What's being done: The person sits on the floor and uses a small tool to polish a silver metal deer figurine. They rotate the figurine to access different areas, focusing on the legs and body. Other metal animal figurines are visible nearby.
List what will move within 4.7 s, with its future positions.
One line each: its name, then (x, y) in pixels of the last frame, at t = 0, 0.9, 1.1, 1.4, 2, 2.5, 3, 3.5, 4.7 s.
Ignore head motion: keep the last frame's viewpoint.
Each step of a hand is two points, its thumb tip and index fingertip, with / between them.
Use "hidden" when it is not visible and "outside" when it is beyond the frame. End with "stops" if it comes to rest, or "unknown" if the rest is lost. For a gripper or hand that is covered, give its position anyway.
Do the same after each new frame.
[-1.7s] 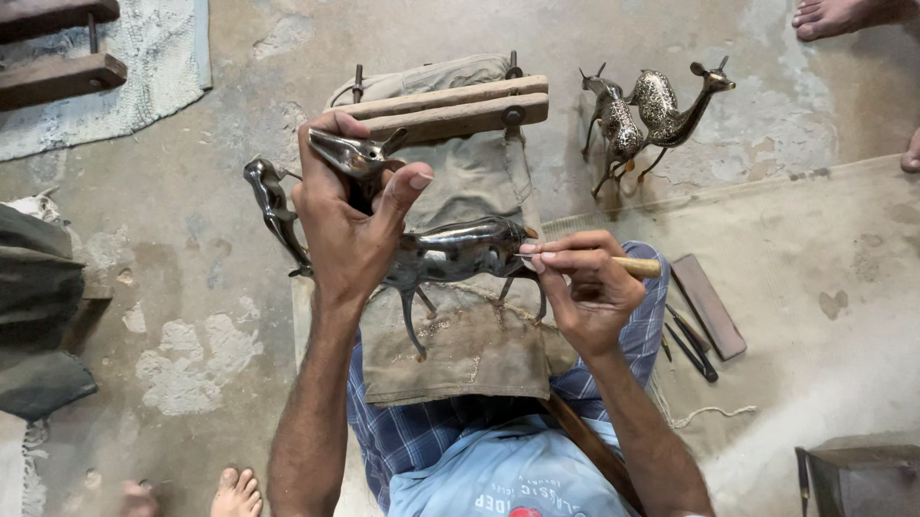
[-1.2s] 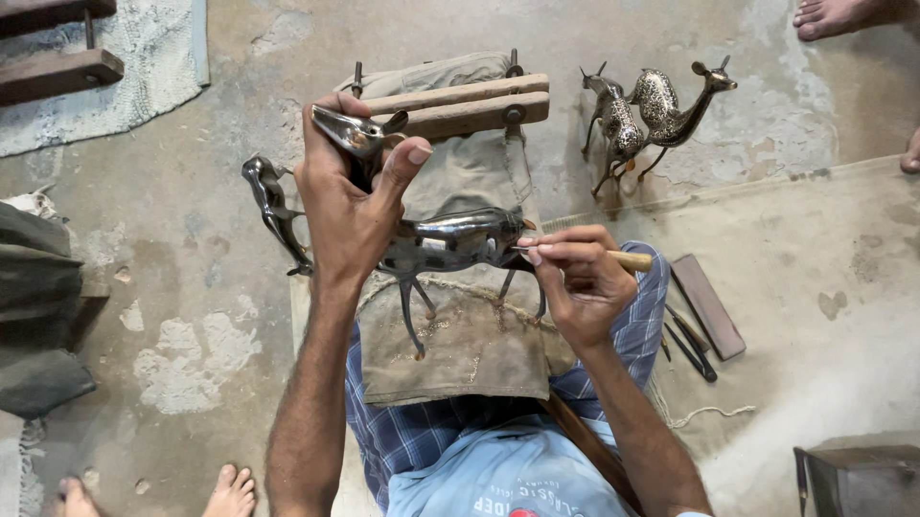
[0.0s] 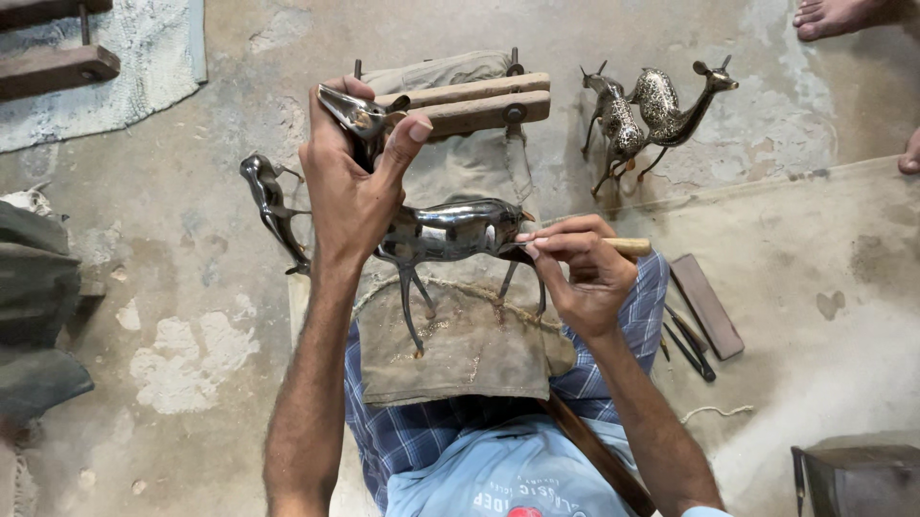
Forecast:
dark silver metal deer figurine with raised head: (440, 231) (325, 262) (326, 270) (333, 282) (499, 302) stops
small wooden-handled polishing tool: (586, 246) (660, 286) (638, 286) (621, 291) (538, 238) (488, 203) (490, 201) (489, 207) (510, 231)
left hand: (423, 121)/(375, 101) (181, 198)/(181, 213) (213, 253)/(229, 259) (224, 283)/(248, 308) (504, 403)/(501, 371) (511, 394)/(517, 394) stops
right hand: (533, 246)/(539, 243) (609, 288)/(620, 287) (592, 291)/(598, 289) (577, 297)/(583, 293) (498, 251)/(495, 239) (454, 228)/(450, 219) (455, 219)/(452, 212) (455, 227)/(452, 222) (474, 257)/(472, 250)

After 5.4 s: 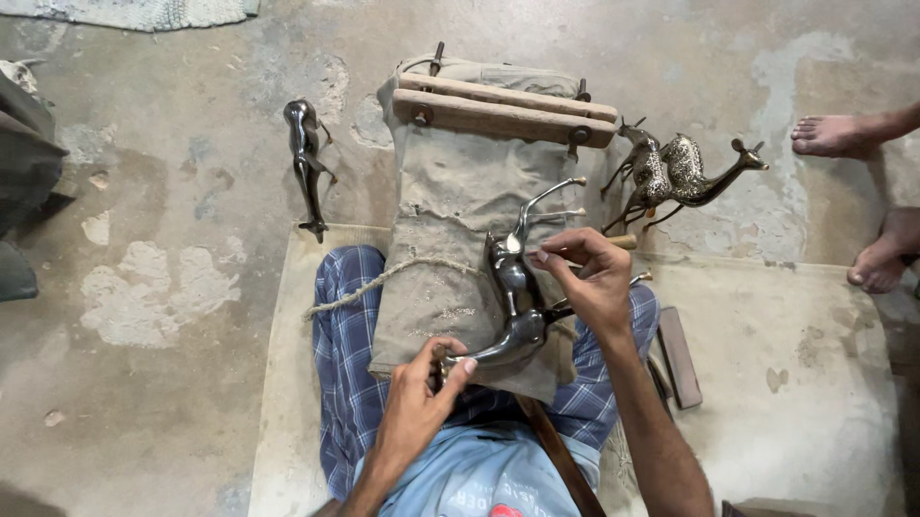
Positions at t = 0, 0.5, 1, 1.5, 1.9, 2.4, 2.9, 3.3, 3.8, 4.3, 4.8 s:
small wooden-handled polishing tool: (582, 247) (577, 252) (574, 253) (572, 251) (575, 245) (576, 246) (580, 259) (582, 276) (583, 288) (581, 289) (596, 243)
left hand: (472, 364)/(465, 352) (474, 360)/(453, 354) (475, 361)/(454, 353) (473, 360)/(450, 351) (471, 359)/(449, 348) (471, 358)/(448, 346) (470, 358)/(447, 347) (468, 357)/(445, 347) (468, 358)/(445, 348) (467, 358)/(444, 348) (487, 377)/(464, 366)
right hand: (545, 254)/(546, 246) (537, 255)/(540, 246) (532, 259)/(535, 251) (530, 261)/(531, 255) (536, 258)/(536, 251) (538, 265)/(539, 261) (540, 270)/(540, 266) (543, 283)/(541, 280) (546, 294)/(543, 291) (545, 304)/(540, 298) (555, 258)/(551, 255)

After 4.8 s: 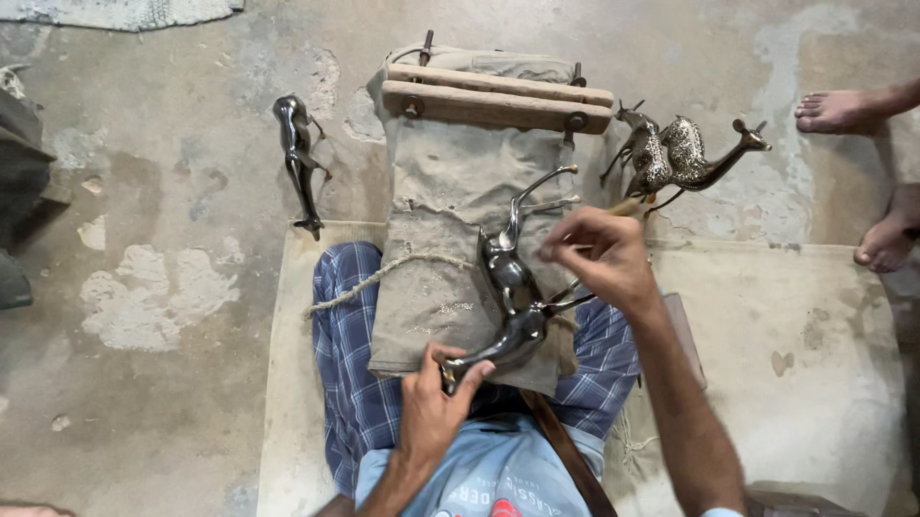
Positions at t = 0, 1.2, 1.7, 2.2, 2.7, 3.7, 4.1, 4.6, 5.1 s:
small wooden-handled polishing tool: (592, 228) (562, 228) (564, 233) (564, 235) (562, 241) (559, 241) (565, 230) stops
left hand: (485, 367)/(462, 357) (511, 393)/(488, 373) (509, 394)/(486, 375) (508, 393)/(486, 375) (508, 394)/(485, 374) (502, 391)/(482, 373) (484, 385)/(467, 365) (474, 367)/(454, 348) (473, 365)/(453, 348)
right hand: (550, 246)/(547, 242) (522, 240)/(520, 231) (521, 243)/(522, 237) (526, 245)/(524, 238) (524, 255)/(525, 250) (523, 260)/(524, 254) (531, 254)/(529, 248) (528, 253)/(527, 244) (523, 250)/(522, 243)

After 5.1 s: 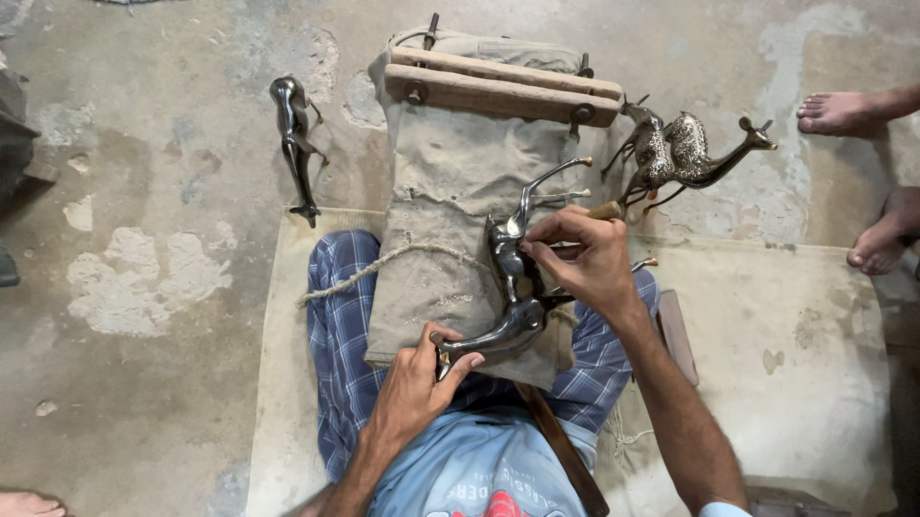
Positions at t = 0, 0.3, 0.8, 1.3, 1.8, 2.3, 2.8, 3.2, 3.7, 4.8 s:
dark silver metal deer figurine with raised head: (516, 279) (516, 279) (517, 277) (512, 278) (513, 279) (512, 279) (512, 277) (513, 275) (508, 265) (496, 258)
small wooden-handled polishing tool: (572, 228) (572, 226) (577, 232) (583, 251) (587, 260) (586, 271) (588, 278) (582, 269) (597, 239) (562, 261)
left hand: (475, 357)/(455, 340) (474, 357)/(455, 340) (474, 357)/(453, 339) (474, 357)/(452, 339) (474, 357)/(451, 338) (473, 356)/(450, 339) (471, 357)/(450, 339) (471, 354)/(450, 338) (441, 324)/(425, 297) (416, 280)/(408, 264)
right hand: (530, 244)/(529, 236) (533, 244)/(531, 237) (534, 253)/(535, 245) (544, 266)/(540, 258) (545, 269)/(545, 262) (543, 275)/(547, 269) (544, 290)/(546, 282) (546, 292)/(541, 282) (566, 268)/(562, 265) (524, 273)/(523, 266)

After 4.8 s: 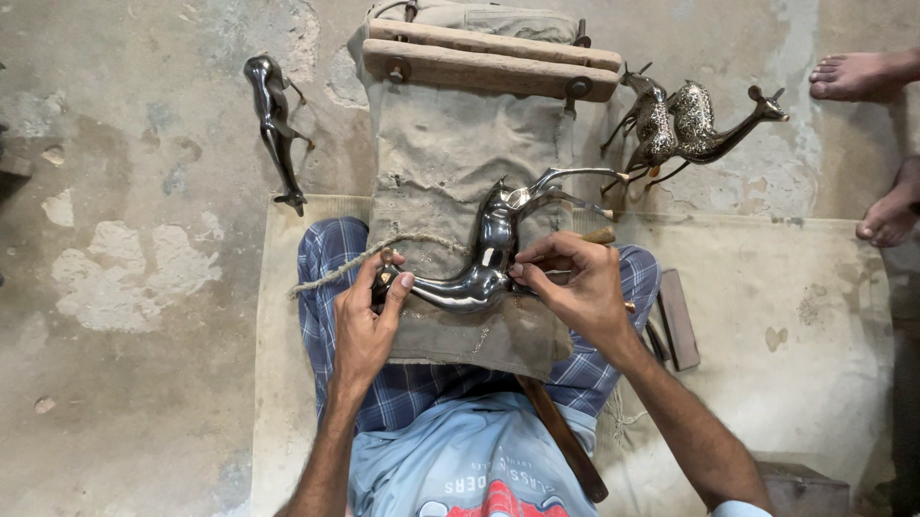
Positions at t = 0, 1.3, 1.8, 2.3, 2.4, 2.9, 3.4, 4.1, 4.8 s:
dark silver metal deer figurine with raised head: (493, 250) (495, 253) (494, 252) (489, 250) (489, 250) (490, 251) (491, 251) (499, 284) (518, 278)
small wooden-handled polishing tool: (563, 253) (559, 250) (562, 252) (556, 252) (556, 252) (555, 252) (553, 251) (678, 300) (663, 285)
left hand: (409, 275)/(400, 258) (409, 276)/(400, 259) (408, 275)/(399, 258) (407, 276)/(398, 259) (407, 275)/(398, 258) (406, 277)/(397, 258) (407, 277)/(396, 258) (487, 427)/(479, 378) (553, 403)/(528, 276)
right hand: (523, 266)/(521, 259) (529, 280)/(521, 277) (540, 284)/(531, 281) (516, 278)/(514, 266) (514, 276)/(513, 265) (515, 276)/(514, 269) (519, 281)/(516, 276) (622, 309)/(628, 306) (614, 289)/(620, 283)

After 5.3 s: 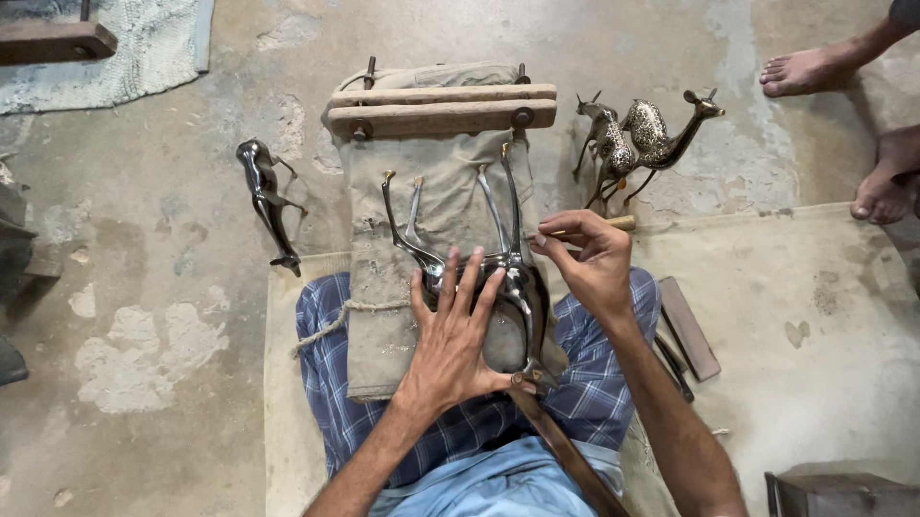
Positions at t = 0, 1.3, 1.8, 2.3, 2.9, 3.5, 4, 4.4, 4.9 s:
right hand: (543, 236)/(544, 227) (528, 239)/(529, 231) (536, 227)/(536, 222) (535, 243)/(535, 239) (537, 241)/(537, 238) (538, 252)/(541, 246) (544, 251)/(542, 247) (542, 255)/(542, 249) (547, 258)/(546, 251)

